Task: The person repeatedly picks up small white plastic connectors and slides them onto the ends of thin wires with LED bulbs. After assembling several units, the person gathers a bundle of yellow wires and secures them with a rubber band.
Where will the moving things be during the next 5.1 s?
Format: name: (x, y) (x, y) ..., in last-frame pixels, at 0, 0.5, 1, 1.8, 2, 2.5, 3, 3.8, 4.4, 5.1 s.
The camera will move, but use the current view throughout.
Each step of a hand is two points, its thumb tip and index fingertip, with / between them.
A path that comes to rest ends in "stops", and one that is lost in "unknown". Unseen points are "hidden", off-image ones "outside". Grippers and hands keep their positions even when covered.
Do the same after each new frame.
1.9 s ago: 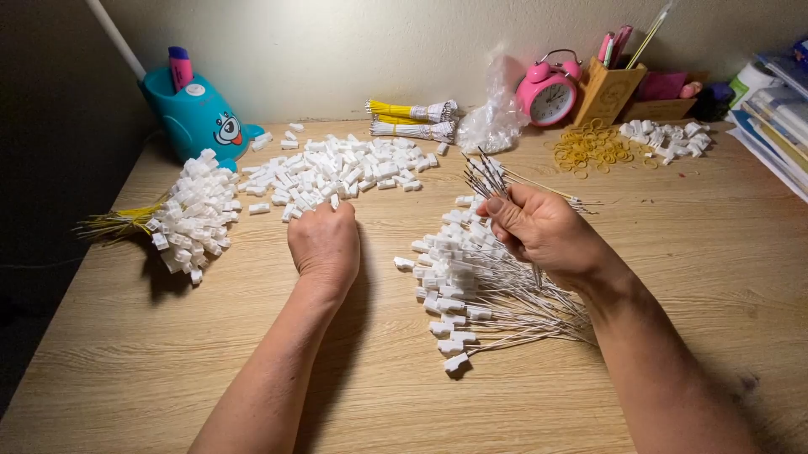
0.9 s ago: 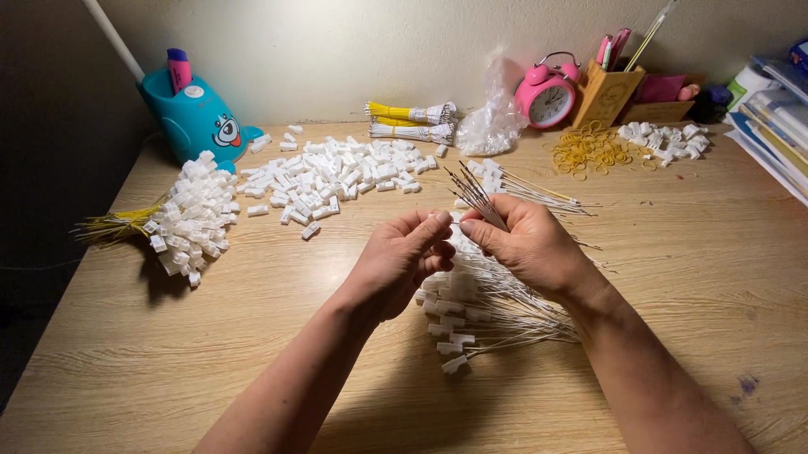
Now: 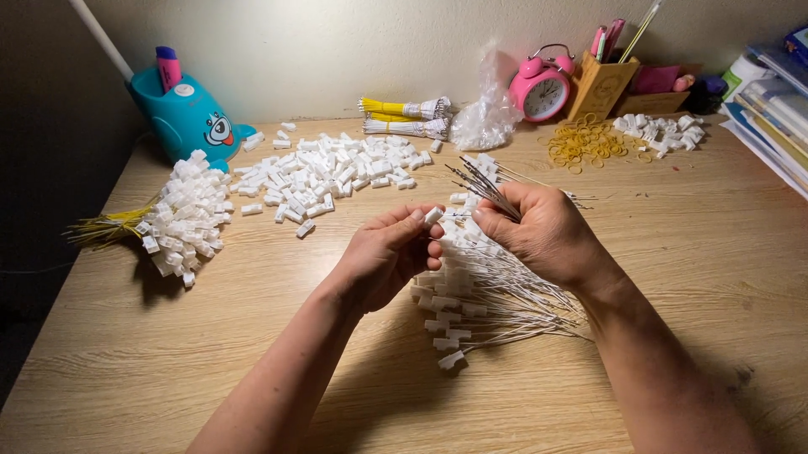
bundle of thin white wires: (499, 202) (496, 204) (488, 215) (481, 212) (481, 211) (477, 215) (476, 218) (492, 205) (478, 213) (510, 193)
left hand: (422, 211)/(438, 211) (420, 208)/(441, 214) (428, 208)/(449, 215) (428, 201)/(446, 209) (427, 202)/(447, 210) (428, 203)/(447, 211) (423, 199)/(420, 193) (403, 201)/(413, 192) (439, 211)/(443, 209) (423, 208)/(431, 197)
right hand: (478, 218)/(484, 228) (475, 223)/(480, 229) (470, 231)/(475, 238) (466, 222)/(471, 230) (465, 225)/(470, 233) (461, 227)/(464, 234) (475, 234)/(472, 241) (476, 215)/(479, 235) (457, 213)/(473, 248) (485, 203)/(490, 214)

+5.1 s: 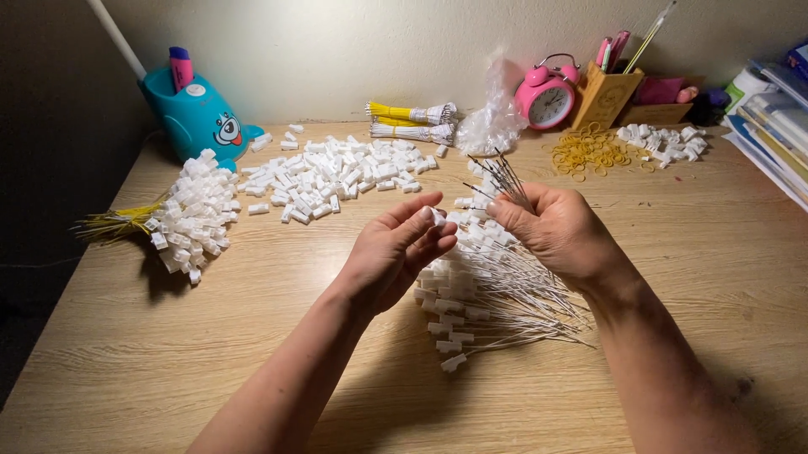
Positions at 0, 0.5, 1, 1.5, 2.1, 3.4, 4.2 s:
bundle of thin white wires: (516, 197) (512, 199) (510, 203) (504, 206) (490, 213) (566, 154) (511, 197)
left hand: (430, 210)/(438, 199) (425, 209)/(429, 195) (427, 205)/(440, 212) (432, 206)/(440, 215) (439, 210)/(438, 218) (315, 207)/(291, 188) (427, 207)/(408, 204)
right hand: (491, 206)/(496, 218) (482, 214)/(488, 223) (478, 220)/(485, 229) (476, 225)/(480, 228) (473, 229)/(474, 234) (552, 157)/(547, 178) (478, 211)/(482, 213)

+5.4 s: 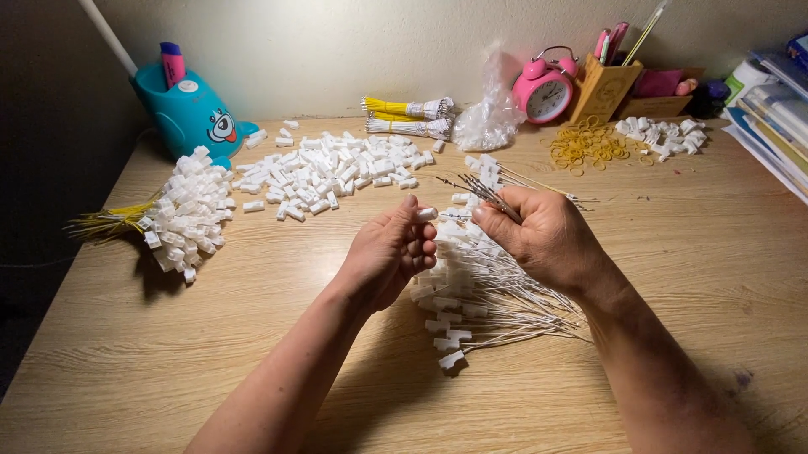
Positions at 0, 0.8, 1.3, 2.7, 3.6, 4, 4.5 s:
bundle of thin white wires: (499, 203) (492, 207) (490, 208) (522, 182) (481, 206) (475, 208) (485, 201)
small white plastic connector: (427, 214) (438, 221) (442, 220) hidden hidden hidden hidden
left hand: (413, 197)/(433, 212) (425, 200)/(441, 221) (428, 199)/(446, 219) (333, 208)/(331, 198) (389, 216)/(383, 203) (446, 215)/(450, 209) (444, 212)/(446, 210)
right hand: (482, 216)/(490, 236) (475, 220)/(488, 241) (474, 217)/(483, 235) (505, 178)/(507, 208) (468, 201)/(477, 228) (461, 209)/(477, 244) (461, 210)/(463, 222)

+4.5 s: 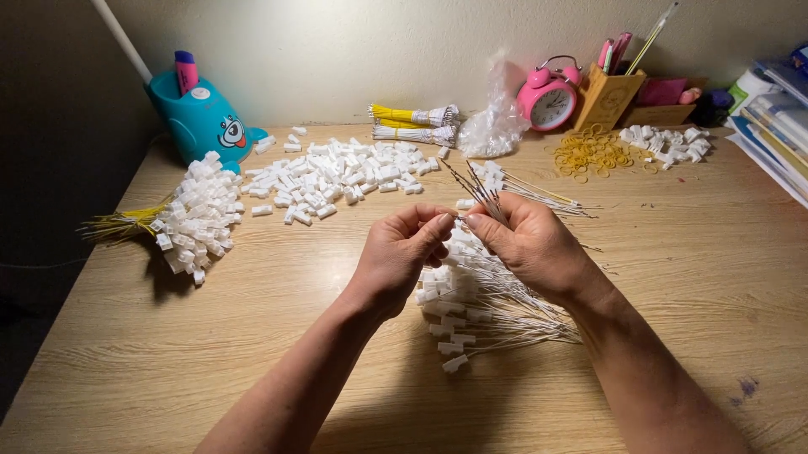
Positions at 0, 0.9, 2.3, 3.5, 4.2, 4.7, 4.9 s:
bundle of thin white wires: (491, 206) (514, 196) (502, 211) (493, 219) (508, 196) (474, 224) (483, 215)
left hand: (451, 216)/(453, 215) (437, 214)/(439, 191) (446, 225)/(449, 208) (345, 205)/(344, 195) (341, 216)/(342, 208) (446, 209)/(450, 205) (441, 208)/(447, 204)
right hand: (468, 215)/(470, 227) (490, 205)/(491, 212) (490, 221)/(494, 240) (494, 228)/(503, 246) (495, 200)/(490, 224) (463, 227)/(480, 255) (472, 217)/(479, 246)

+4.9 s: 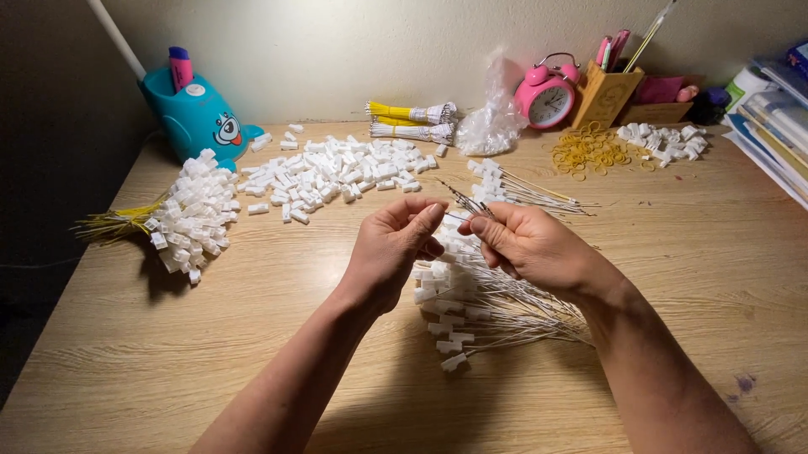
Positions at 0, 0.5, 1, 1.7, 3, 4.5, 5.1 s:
bundle of thin white wires: (481, 212) (497, 200) (501, 204) (499, 206) (486, 216) (498, 207) (486, 211)
small white plastic connector: hidden (433, 211) (433, 209) (448, 214) (452, 218) hidden hidden
left hand: (439, 205)/(444, 201) (431, 204)/(442, 187) (421, 198)/(427, 193) (437, 205)/(437, 206) (441, 207)/(437, 211) (349, 200)/(343, 185) (363, 174)/(368, 158)
right hand: (470, 214)/(477, 244) (480, 206)/(484, 230) (476, 220)/(480, 229) (472, 223)/(477, 230) (480, 223)/(477, 216) (484, 212)/(474, 226) (482, 211)/(490, 242)

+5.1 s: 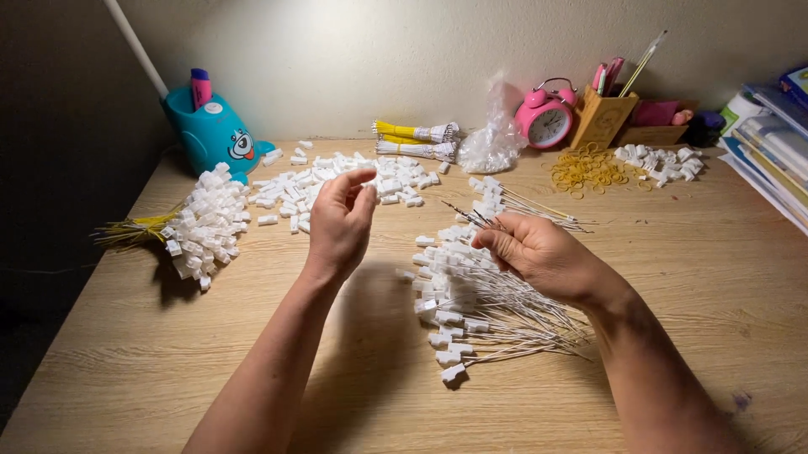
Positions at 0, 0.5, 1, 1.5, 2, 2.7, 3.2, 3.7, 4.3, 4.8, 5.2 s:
bundle of thin white wires: (485, 224) (472, 242) (472, 236) (486, 222) (504, 221) (497, 226) (497, 227) (493, 228) (484, 233) (498, 235) (509, 211)
small white plastic connector: (369, 184) (435, 183) (438, 202) (441, 220) (444, 238) (445, 233) (449, 234) (447, 236) (450, 241) hidden hidden
left hand: (369, 188)/(374, 173) (433, 182)/(442, 170) (456, 238)/(459, 235) (451, 234)/(453, 238) (437, 229)/(439, 220) (439, 233)/(435, 215) (443, 238)/(438, 215) (449, 241)/(444, 215) (450, 243)/(448, 220) (322, 225)/(324, 216) (314, 230)/(315, 231)
right hand: (481, 224)/(489, 254) (462, 248)/(479, 277) (461, 246)/(482, 278) (470, 230)/(479, 260) (480, 232)/(481, 239) (478, 237)/(480, 247) (478, 237)/(483, 250) (480, 233)/(482, 246) (473, 237)/(478, 252) (482, 239)/(493, 264) (491, 219)/(487, 238)

